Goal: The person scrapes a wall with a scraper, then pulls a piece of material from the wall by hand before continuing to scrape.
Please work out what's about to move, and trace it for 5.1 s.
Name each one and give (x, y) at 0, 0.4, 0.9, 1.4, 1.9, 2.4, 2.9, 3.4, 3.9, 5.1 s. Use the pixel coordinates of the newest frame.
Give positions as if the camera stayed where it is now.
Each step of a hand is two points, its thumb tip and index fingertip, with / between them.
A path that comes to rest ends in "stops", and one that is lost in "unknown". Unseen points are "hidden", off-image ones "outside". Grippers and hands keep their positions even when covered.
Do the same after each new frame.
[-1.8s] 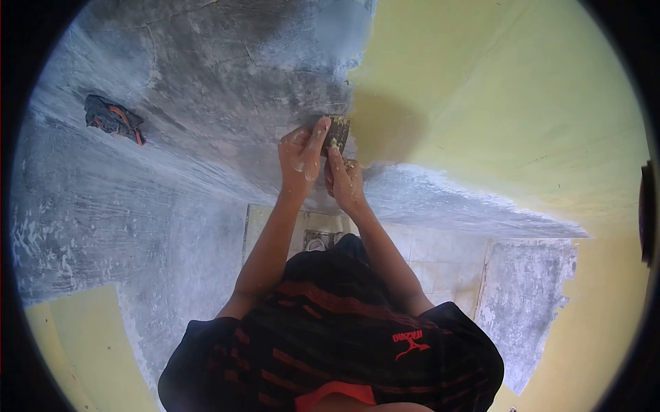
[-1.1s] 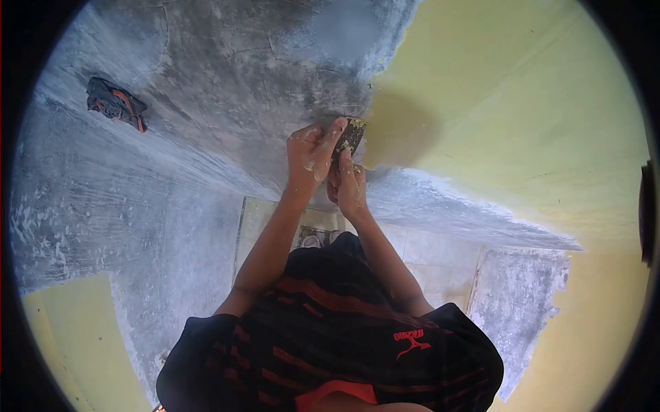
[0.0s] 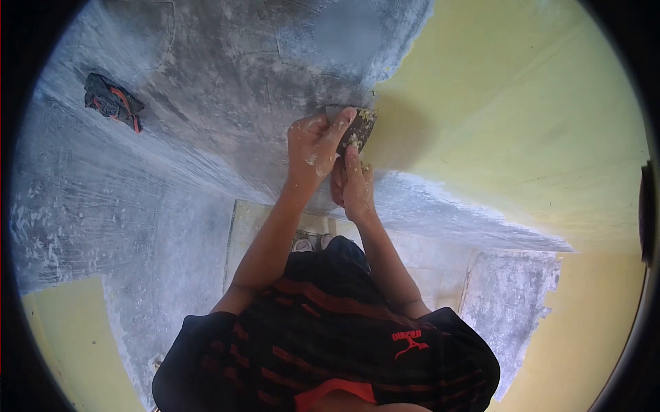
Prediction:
metal paint scraper: (355, 133) (354, 134) (358, 131) (356, 134) (362, 123) (358, 134) (358, 134) (353, 131) (359, 125) (369, 125)
left hand: (348, 114)/(343, 135) (350, 112)/(347, 132) (354, 107)/(345, 134) (349, 118)/(347, 135) (353, 104)/(345, 126) (354, 114)/(354, 125) (354, 115)/(355, 125) (350, 110)/(349, 122) (358, 100)/(357, 113) (366, 100)/(358, 121)
right hand: (353, 144)/(343, 177) (354, 144)/(343, 180) (357, 139)/(347, 175) (357, 144)/(349, 182) (360, 132)/(351, 173) (357, 143)/(349, 182) (358, 145)/(346, 182) (350, 143)/(339, 179) (357, 134)/(345, 173) (365, 135)/(358, 176)

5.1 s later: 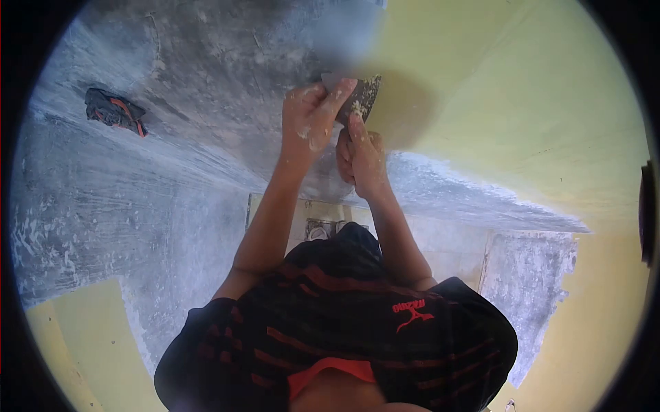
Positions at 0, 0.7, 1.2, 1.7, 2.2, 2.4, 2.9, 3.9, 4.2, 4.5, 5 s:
left hand: (350, 80)/(346, 102) (345, 94)/(350, 102) (347, 90)/(351, 100) (348, 88)/(353, 100) (348, 94)/(349, 115) (344, 95)/(341, 119) (348, 83)/(338, 113) (349, 83)/(350, 101) (346, 86)/(335, 113) (347, 87)/(345, 111) (352, 79)/(354, 100)
right hand: (355, 115)/(352, 157) (357, 125)/(343, 161) (358, 121)/(346, 160) (358, 120)/(349, 159) (358, 128)/(352, 164) (359, 126)/(354, 162) (359, 118)/(354, 160) (360, 116)/(353, 156) (359, 119)/(352, 157) (357, 123)/(349, 159) (359, 114)/(354, 154)

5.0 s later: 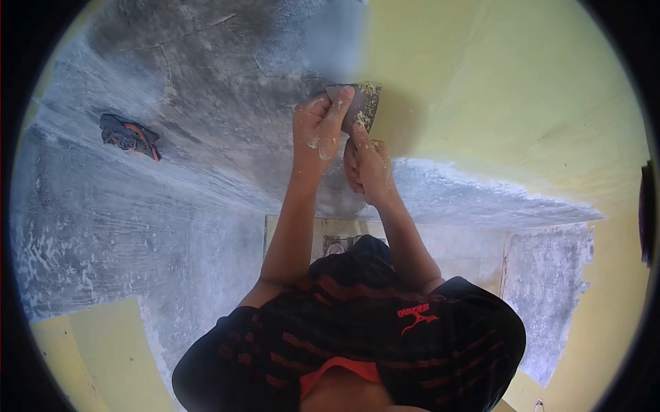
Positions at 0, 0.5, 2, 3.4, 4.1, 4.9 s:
metal paint scraper: (358, 113) (361, 128) (368, 130) (360, 173) (423, 152) (415, 125)
left hand: (347, 91)/(353, 111) (349, 110)/(351, 126) (356, 116)/(352, 133) (361, 195)/(347, 166) (432, 199)/(419, 142) unknown
right hand: (359, 124)/(358, 162) (363, 136)/(362, 171) (368, 139)/(361, 171) (372, 188)/(372, 189) (440, 176)/(438, 170) (433, 146)/(432, 141)

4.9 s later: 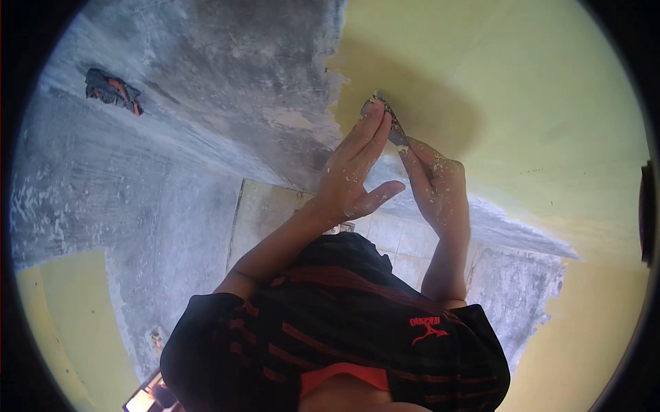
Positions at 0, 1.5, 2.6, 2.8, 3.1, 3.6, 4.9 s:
metal paint scraper: (391, 126) (330, 149) (330, 141) (328, 145) stops
right hand: (406, 153)/(406, 147) (327, 155)/(318, 174) (327, 146)/(318, 171) (325, 150)/(314, 171) (324, 153)/(314, 173) (326, 154)/(319, 179) (325, 152)/(318, 178)

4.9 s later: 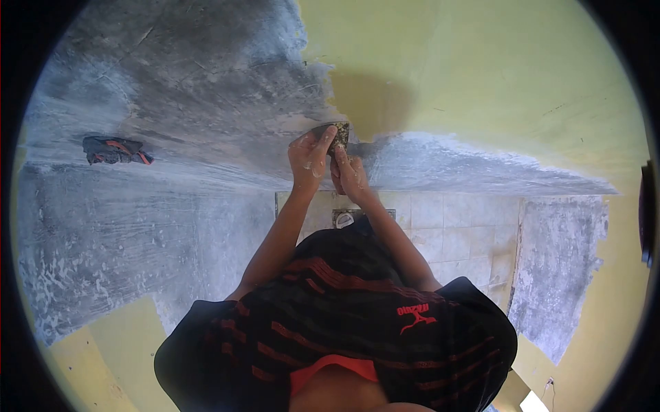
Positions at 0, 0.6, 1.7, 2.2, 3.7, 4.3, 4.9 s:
metal paint scraper: (338, 141) (336, 120) (334, 121) (336, 133) stops
left hand: (330, 129)/(332, 135) (327, 111)/(326, 130) (324, 107)/(318, 132) (327, 123)/(321, 144) (326, 122)/(321, 143) (331, 156)/(349, 142) (334, 148)/(348, 141)
right hand: (339, 146)/(340, 174) (336, 128)/(338, 160) (338, 131)/(333, 155) (338, 144)/(335, 169) (344, 152)/(340, 175) stops

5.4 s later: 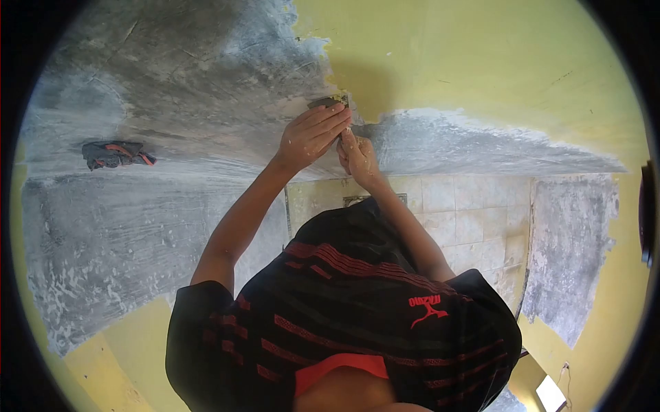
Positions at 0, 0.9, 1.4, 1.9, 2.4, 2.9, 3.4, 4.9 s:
metal paint scraper: (337, 112) (333, 102) (334, 108) (333, 107) (331, 110) (329, 102) (331, 108) (329, 101)
left hand: (337, 129)/(349, 119) (331, 122)/(344, 110) (332, 131)/(346, 117) (331, 123)/(342, 112) (332, 131)/(343, 119) (329, 119)/(341, 107) (331, 127)/(342, 114) (329, 123)/(340, 107)
right hand: (346, 128)/(346, 155) (340, 120)/(339, 153) (343, 126)/(344, 160) (341, 116)/(342, 147) (340, 128)/(341, 157) (337, 117)/(339, 148) (342, 120)/(340, 150) (340, 113)/(342, 142)

